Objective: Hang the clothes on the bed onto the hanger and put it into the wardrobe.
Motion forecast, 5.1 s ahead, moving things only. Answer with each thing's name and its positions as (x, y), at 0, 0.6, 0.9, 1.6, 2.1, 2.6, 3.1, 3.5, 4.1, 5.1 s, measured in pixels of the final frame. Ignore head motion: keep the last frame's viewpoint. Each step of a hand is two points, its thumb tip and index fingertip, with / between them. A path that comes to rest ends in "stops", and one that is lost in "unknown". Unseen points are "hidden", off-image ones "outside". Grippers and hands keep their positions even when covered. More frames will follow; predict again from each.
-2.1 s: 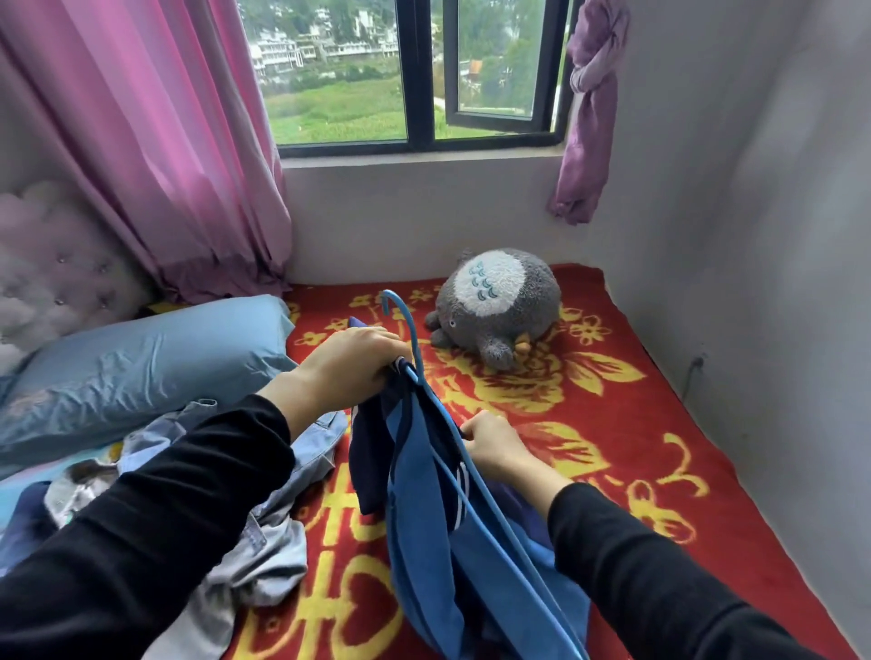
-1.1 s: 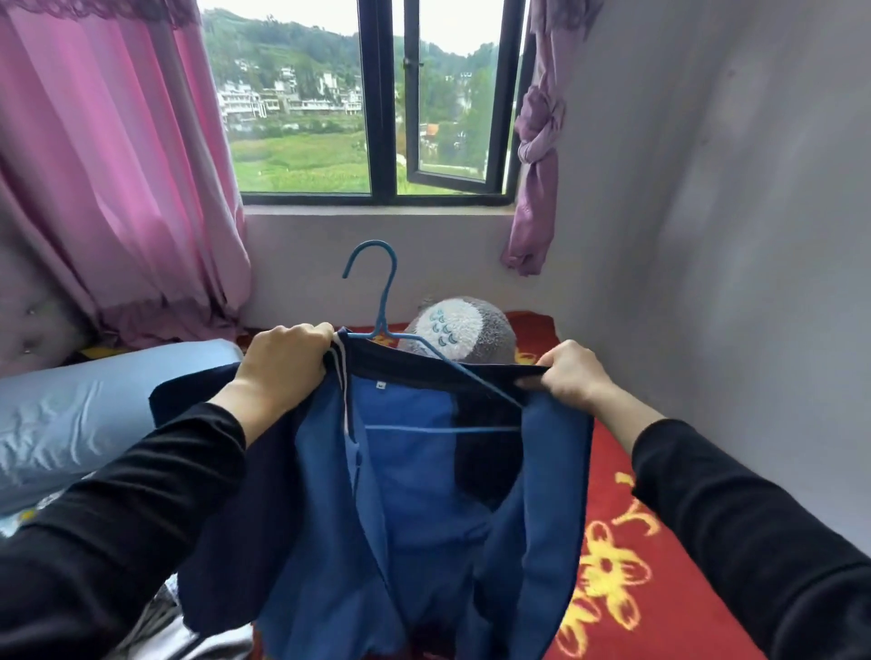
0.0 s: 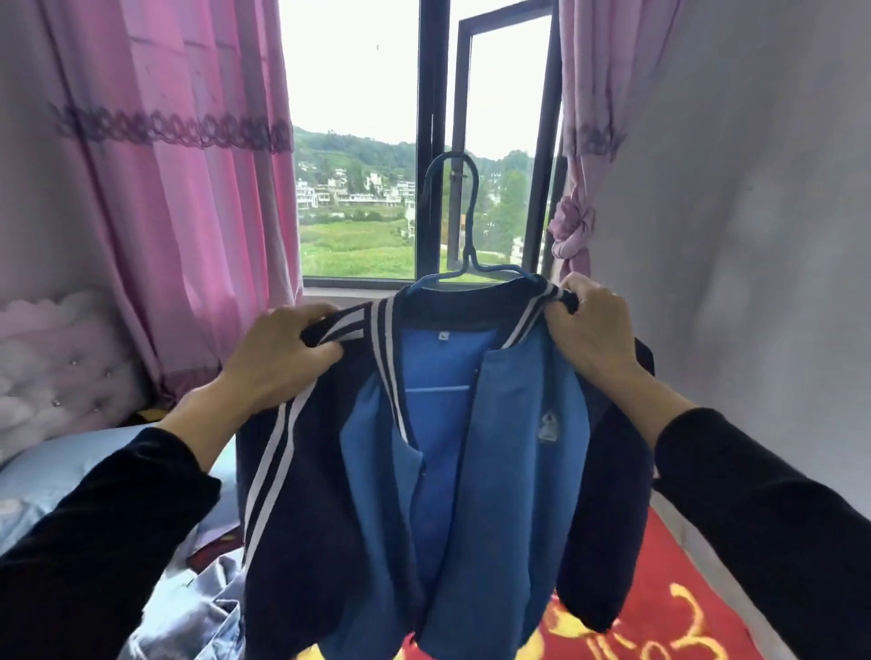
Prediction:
blue and navy jacket: (435, 469) (420, 532) (384, 591) hidden hidden hidden hidden hidden hidden hidden
blue hanger: (467, 283) (454, 303) (412, 345) hidden hidden hidden hidden hidden hidden hidden
left hand: (345, 344)/(360, 322) (214, 341)/(221, 417) (119, 381)/(140, 426) unknown
right hand: (556, 297)/(563, 311) (540, 320)/(551, 345) (506, 365)/(517, 388) unknown

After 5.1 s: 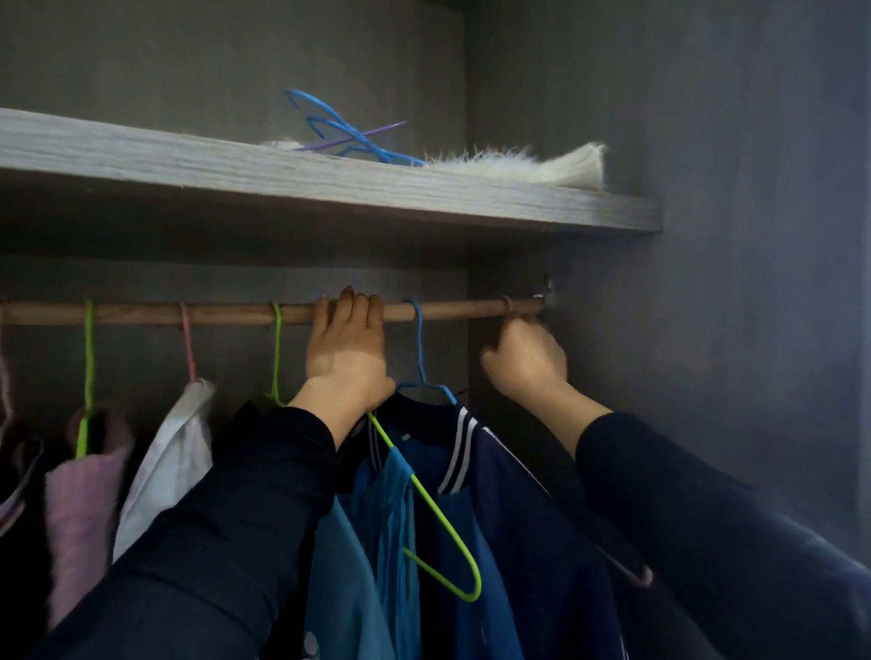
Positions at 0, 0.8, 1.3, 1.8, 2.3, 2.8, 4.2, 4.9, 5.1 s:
pink hanger: (544, 422) (550, 445) outside hidden hidden hidden hidden hidden hidden
left hand: (388, 372)/(375, 290) (407, 362)/(373, 288) (571, 451)/(552, 386) unknown
right hand: (488, 347)/(506, 328) (506, 363)/(500, 371) (745, 613)/(725, 648) unknown

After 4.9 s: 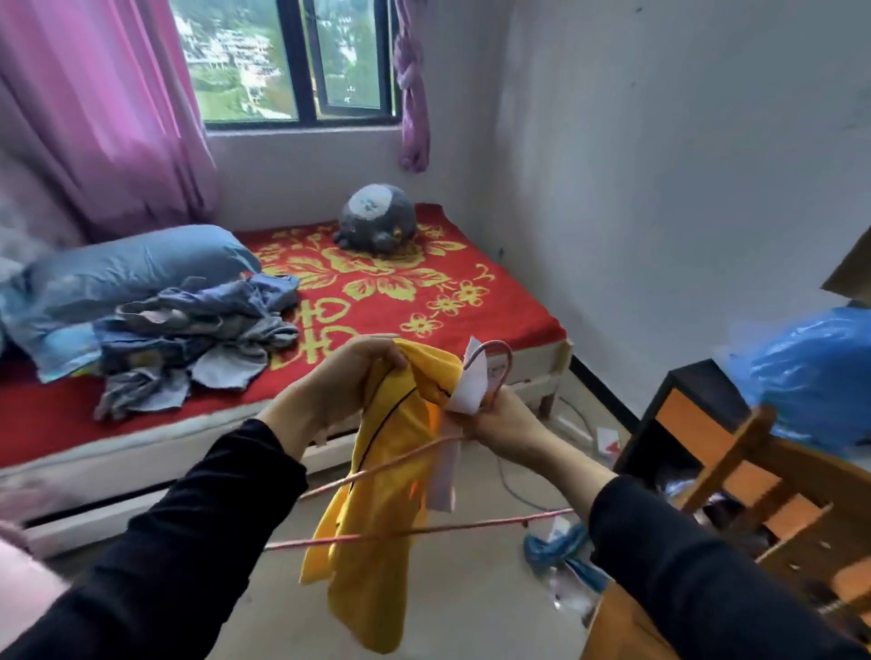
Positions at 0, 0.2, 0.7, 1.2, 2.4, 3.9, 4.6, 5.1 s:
pink hanger: (456, 476) (392, 429) (389, 418) (491, 408) (329, 246) (384, 283) (293, 248) (212, 237)
yellow polo shirt: (388, 483) (330, 495) (374, 496) (400, 463) (368, 403) (372, 411) (300, 431) (257, 410)
left hand: (408, 374)/(401, 361) (315, 410)/(327, 406) (343, 462)/(329, 428) (371, 360)/(357, 369) (220, 231)/(231, 242) (276, 244)/(263, 255) (208, 224)/(206, 230) (128, 229)/(150, 246)
right hand: (451, 421)/(452, 421) (403, 362)/(399, 380) (361, 356)/(349, 376) (485, 328)/(476, 345) (398, 235)/(382, 240) (357, 203)/(361, 226) (370, 262)/(386, 285) (250, 215)/(253, 186)

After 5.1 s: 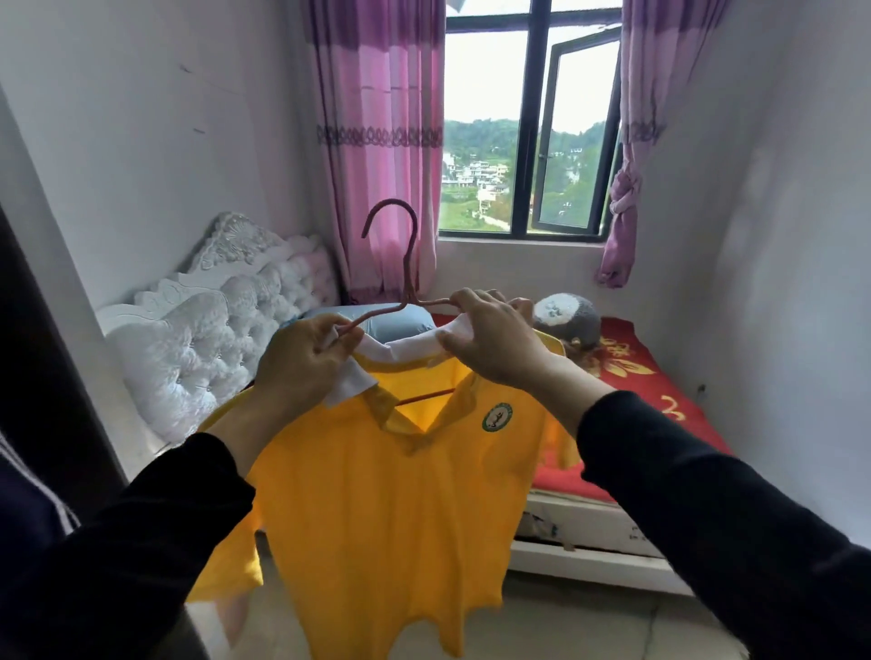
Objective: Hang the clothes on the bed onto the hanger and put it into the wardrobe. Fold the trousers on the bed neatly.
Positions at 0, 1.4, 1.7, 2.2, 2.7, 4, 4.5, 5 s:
pink hanger: (408, 340) outside outside outside outside hidden hidden hidden
yellow polo shirt: (395, 483) (19, 319) outside outside outside hidden hidden hidden
left hand: (361, 327)/(369, 340) outside outside outside outside (348, 324)/(346, 318) (388, 341)/(386, 340) (395, 365)/(396, 350)
right hand: (439, 329)/(448, 306) outside outside outside outside (397, 314)/(400, 308) (422, 337)/(427, 335) (416, 369)/(426, 355)

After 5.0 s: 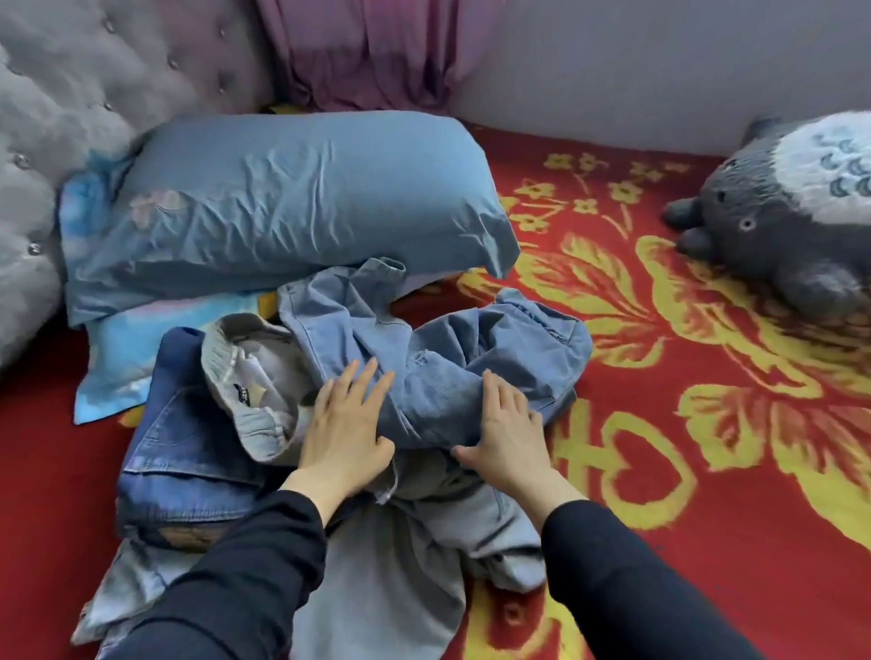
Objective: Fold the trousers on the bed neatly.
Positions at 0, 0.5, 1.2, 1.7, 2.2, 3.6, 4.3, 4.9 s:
light blue cargo jeans: (435, 361) (514, 349) outside (851, 567) (837, 563) hidden outside outside
left hand: (382, 425)/(387, 359) (429, 322)/(435, 290) outside outside outside unknown
right hand: (455, 439)/(488, 372) (606, 306)/(632, 314) outside outside outside unknown

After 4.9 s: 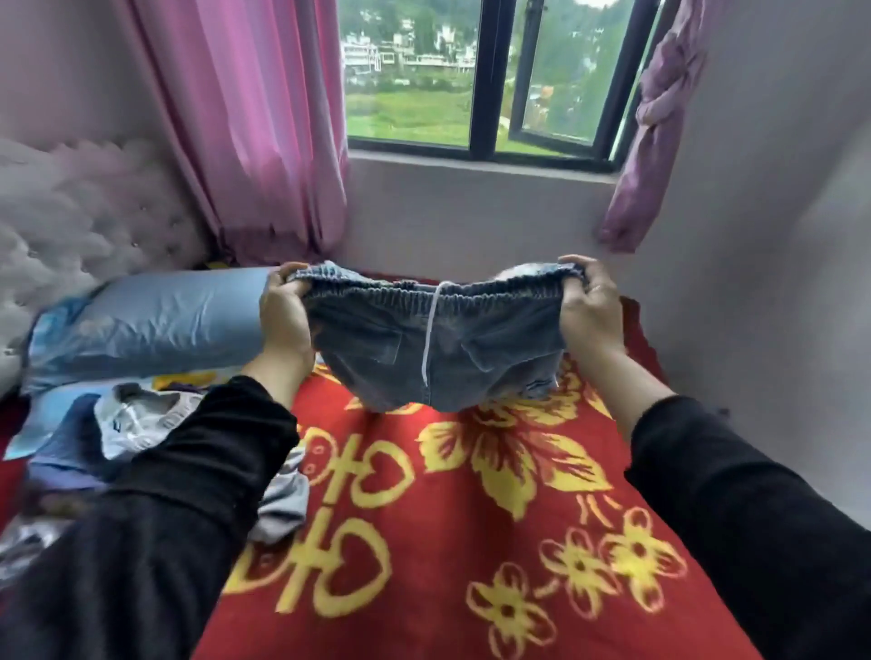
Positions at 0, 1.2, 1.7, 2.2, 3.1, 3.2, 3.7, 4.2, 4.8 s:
light blue cargo jeans: (435, 347) (427, 579) (433, 569) (371, 557) (364, 525) (366, 521) (388, 476) (385, 455) (381, 451)
left hand: (308, 282)/(309, 269) outside outside outside (314, 659)/(302, 659) (323, 600)/(313, 599) (391, 472)/(385, 449) (379, 425)/(361, 422) (349, 411)/(356, 417)
right hand: (572, 273)/(558, 259) (547, 629)/(554, 612) (509, 550)/(522, 551) (347, 521)/(358, 515) (413, 582)/(434, 564) (414, 550)/(433, 531) (435, 437)/(435, 442) (417, 376)/(415, 376) (357, 399)/(356, 404)

